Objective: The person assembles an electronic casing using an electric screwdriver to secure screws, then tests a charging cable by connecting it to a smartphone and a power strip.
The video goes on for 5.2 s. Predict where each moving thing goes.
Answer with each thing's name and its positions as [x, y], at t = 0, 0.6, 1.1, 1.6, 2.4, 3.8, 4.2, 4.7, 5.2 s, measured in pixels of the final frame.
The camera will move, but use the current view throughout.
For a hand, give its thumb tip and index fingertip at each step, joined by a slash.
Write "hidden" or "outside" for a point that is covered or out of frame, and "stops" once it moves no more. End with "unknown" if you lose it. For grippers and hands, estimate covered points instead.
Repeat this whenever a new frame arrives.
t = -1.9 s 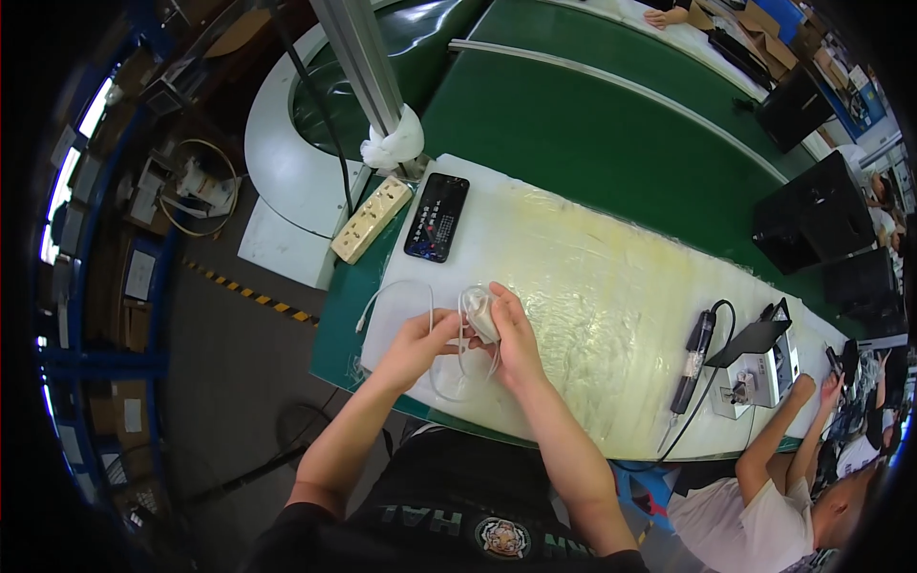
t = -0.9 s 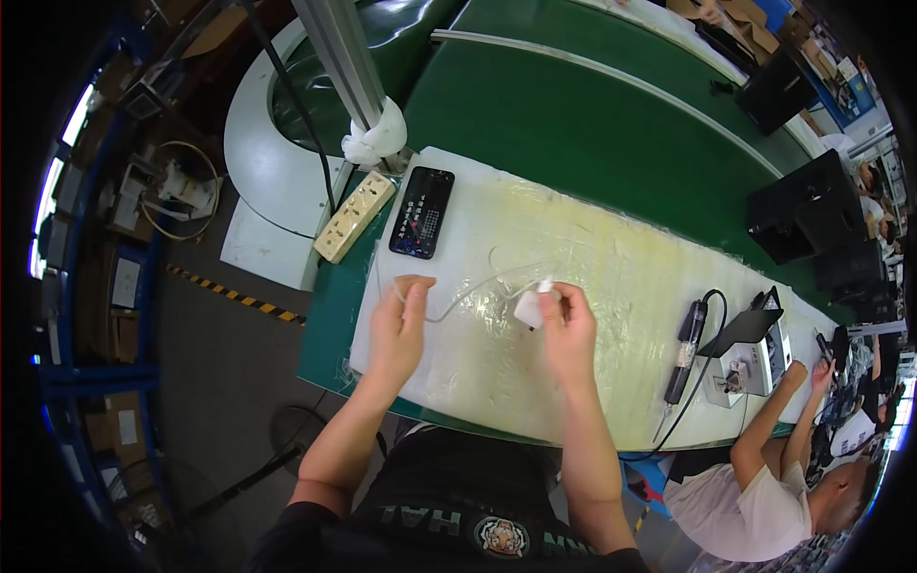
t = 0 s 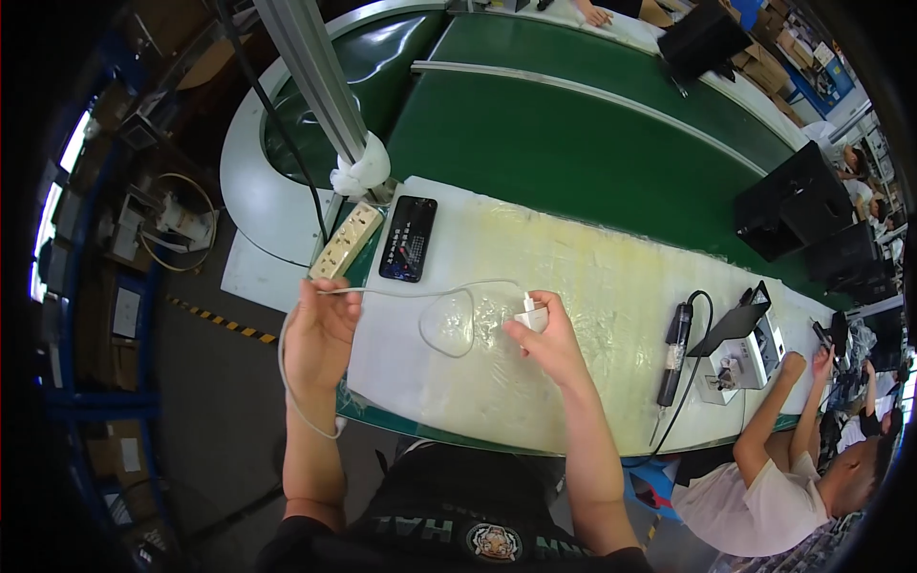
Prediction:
white charger with cable: [532, 318] [494, 392] [471, 325] [551, 278] [603, 284] [339, 236] [336, 232] [331, 241] [300, 317]
left hand: [298, 284]/[327, 284] [426, 322]/[443, 313] [511, 443]/[539, 435] [394, 406]/[413, 397] [457, 395]/[454, 389] [380, 390]/[381, 363] [415, 405]/[418, 382] [396, 386]/[394, 387] [295, 324]/[307, 309]
right hand: [511, 316]/[523, 302] [489, 408]/[488, 373] [485, 294]/[459, 304] [540, 286]/[559, 258] [591, 302]/[621, 268] [368, 229]/[378, 216] [373, 233]/[354, 212] [362, 229]/[343, 227] [368, 408]/[345, 371]

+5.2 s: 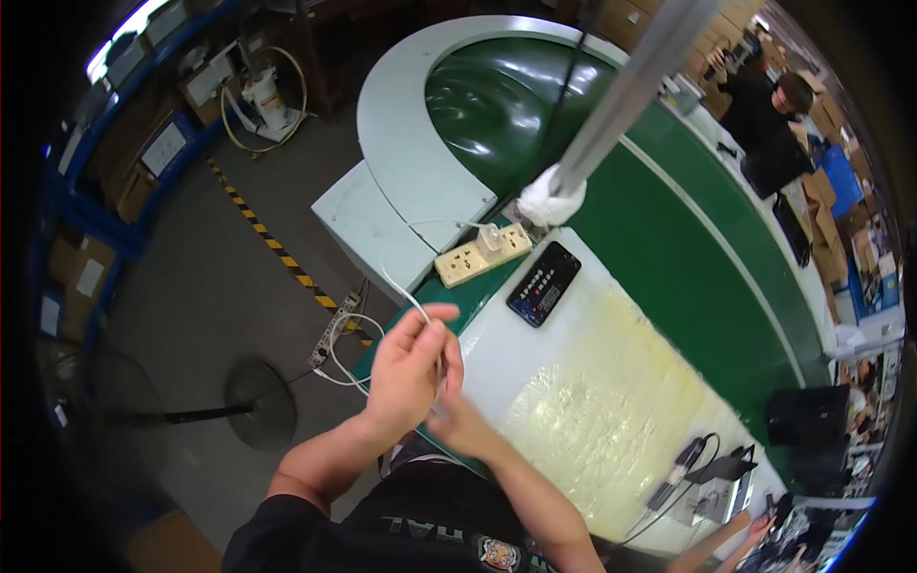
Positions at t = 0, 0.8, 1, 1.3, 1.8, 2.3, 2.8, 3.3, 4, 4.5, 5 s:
white charger with cable: [415, 304] [505, 388] [478, 407] [312, 303] [281, 320] [300, 321] [402, 381] [392, 308] [396, 304] stops
left hand: [437, 322]/[454, 312] [429, 443]/[425, 431] [416, 407]/[429, 423] [269, 321]/[286, 324] [257, 321]/[259, 317] [293, 324]/[297, 323] [352, 348]/[357, 332] [394, 361]/[403, 347] [494, 333]/[496, 322] [490, 324]/[492, 312] [487, 322]/[487, 314]
right hand: [423, 416]/[417, 370] [514, 383]/[484, 380] [464, 438]/[417, 402] [440, 465]/[434, 448] [500, 462]/[492, 448] [448, 430]/[440, 423] [397, 385]/[391, 372] [410, 366]/[398, 354] [564, 273]/[569, 252] [575, 284]/[578, 266] [575, 287]/[578, 268]

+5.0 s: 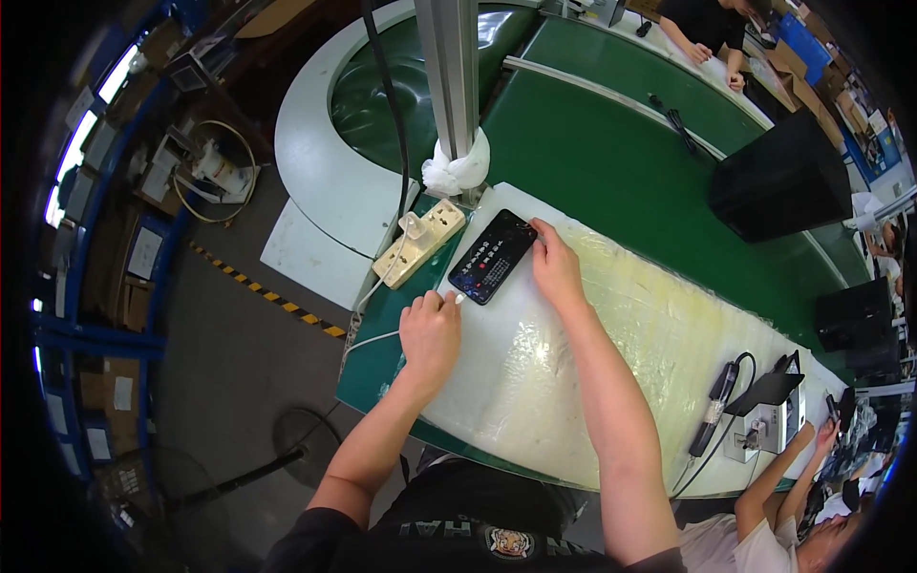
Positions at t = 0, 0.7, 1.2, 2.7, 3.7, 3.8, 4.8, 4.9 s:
black vented electronic casing: [781, 179] [781, 179] [781, 179] [781, 179] [790, 197] [792, 198] [743, 278] [727, 286]
left hand: [456, 307]/[452, 299] [456, 300]/[451, 304] [468, 307]/[455, 274] [473, 378]/[492, 362] [475, 377]/[502, 359] [476, 378]/[504, 361] [482, 384]/[503, 361] [481, 384]/[501, 363]
right hand: [539, 242]/[537, 220] [540, 244]/[535, 220] [553, 246]/[549, 228] [551, 290]/[546, 284] [826, 158]/[837, 155] [833, 163]/[842, 162] [692, 325]/[700, 327] [661, 355]/[665, 350]

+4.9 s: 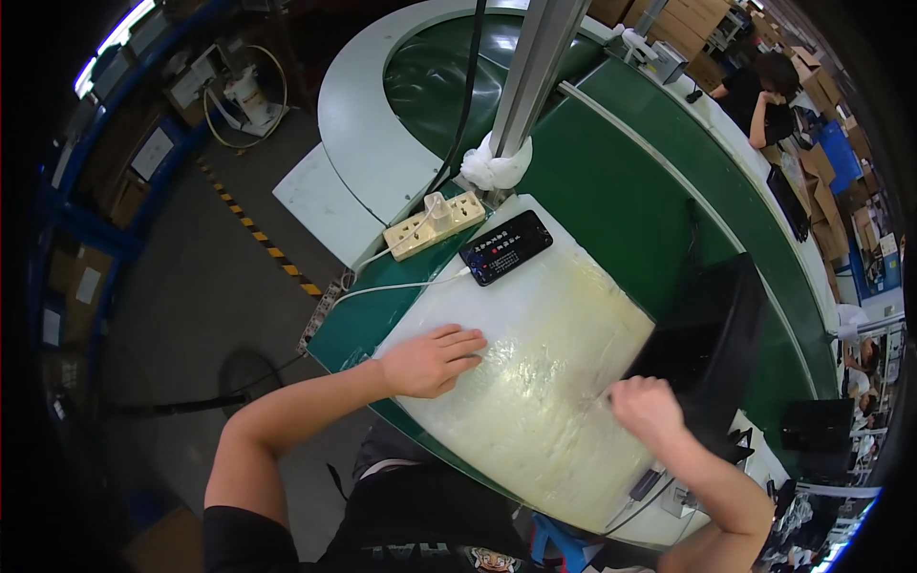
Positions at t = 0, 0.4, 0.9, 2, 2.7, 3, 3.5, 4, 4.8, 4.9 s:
black vented electronic casing: [702, 351] [676, 381] [599, 383] [564, 375] [574, 381] [569, 379] [566, 372] [573, 375] [555, 399] [554, 397]
black corded electric screwdriver: [649, 480] [649, 480] [667, 448] [743, 522] [856, 369] [840, 338] [839, 342] [747, 526] [846, 447] [827, 426]
left hand: [452, 376]/[477, 360] [594, 430]/[607, 404] [493, 356]/[520, 386] [701, 372]/[703, 317] [703, 375]/[705, 320] [702, 373]/[706, 321] [702, 369]/[700, 314] [619, 401]/[638, 348] [627, 404]/[632, 351] [627, 408]/[635, 353]
right hand: [627, 394]/[632, 390] [707, 443]/[720, 421] [650, 457]/[667, 458] [740, 506]/[753, 513] [849, 326]/[852, 332] [823, 299]/[836, 308] [826, 302]/[843, 305] [751, 511]/[755, 522] [810, 409]/[855, 381] [783, 382]/[832, 367]

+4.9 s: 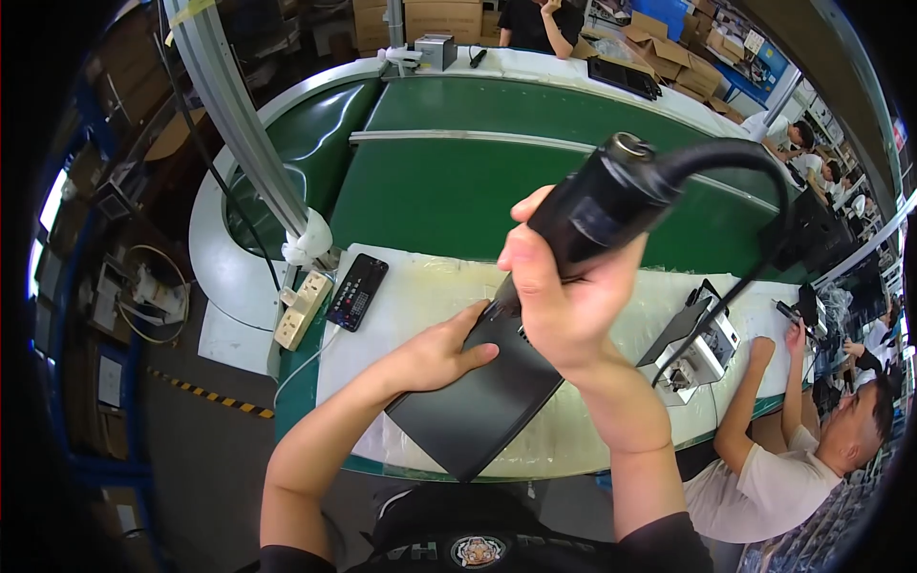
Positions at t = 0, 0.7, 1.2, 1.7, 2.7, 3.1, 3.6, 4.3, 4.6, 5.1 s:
black vented electronic casing: [484, 380] [491, 374] [495, 357] [569, 384] [602, 322] [606, 315] [595, 307] [568, 305] [597, 305] [592, 311]
black corded electric screwdriver: [580, 229] [540, 204] [762, 377] [789, 352] [880, 180] [848, 162] [869, 265] [740, 360] [798, 366] [714, 183]
left hand: [497, 351]/[487, 303] [497, 351]/[484, 305] [330, 395]/[378, 404] [684, 332]/[656, 274] [692, 319]/[671, 272] [694, 318]/[671, 264] [650, 266]/[628, 231] [502, 209]/[496, 223] [601, 260]/[582, 230] [580, 301]/[562, 267]
right hand: [512, 235]/[587, 170] [488, 219]/[537, 182] [768, 357]/[783, 366] [795, 334]/[807, 327] unknown

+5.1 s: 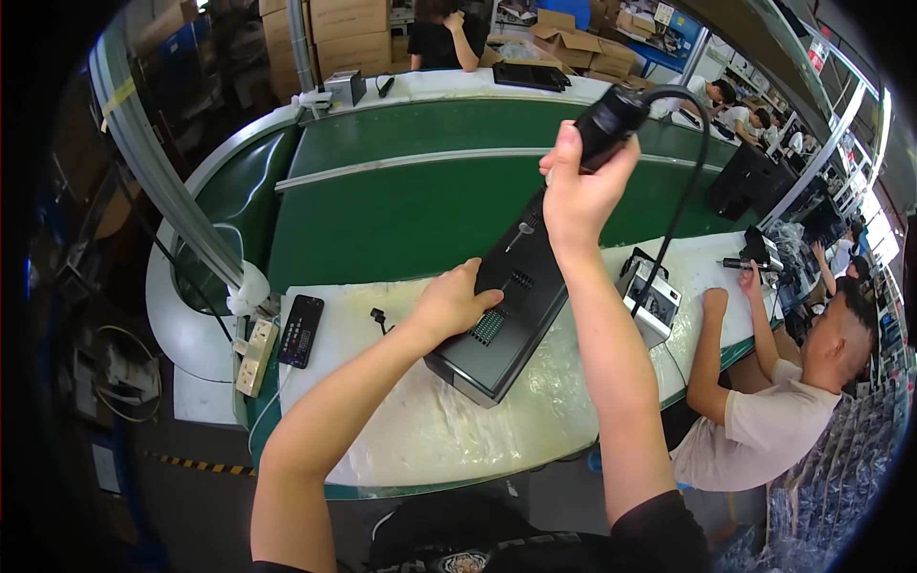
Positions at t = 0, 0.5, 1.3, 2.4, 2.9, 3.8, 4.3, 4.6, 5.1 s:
black vented electronic casing: [513, 304] [512, 303] [517, 309] [503, 310] [508, 302] [510, 307] [499, 328] [494, 341] [487, 348]
black corded electric screwdriver: [587, 150] [559, 132] [537, 139] [532, 137] [713, 295] [671, 318] [516, 214] [486, 218] [462, 224]
left hand: [499, 296]/[477, 269] [500, 297]/[474, 264] [500, 304]/[478, 268] [477, 368]/[472, 353] [451, 345]/[431, 322] [461, 347]/[443, 321] [462, 346]/[447, 325] stops
right hand: [566, 125]/[598, 121] [533, 111]/[569, 102] [510, 126]/[540, 114] [503, 125]/[537, 108] [702, 279]/[735, 266] [674, 301]/[691, 281] [490, 205]/[544, 160] [459, 223]/[494, 179] [435, 245]/[471, 189]

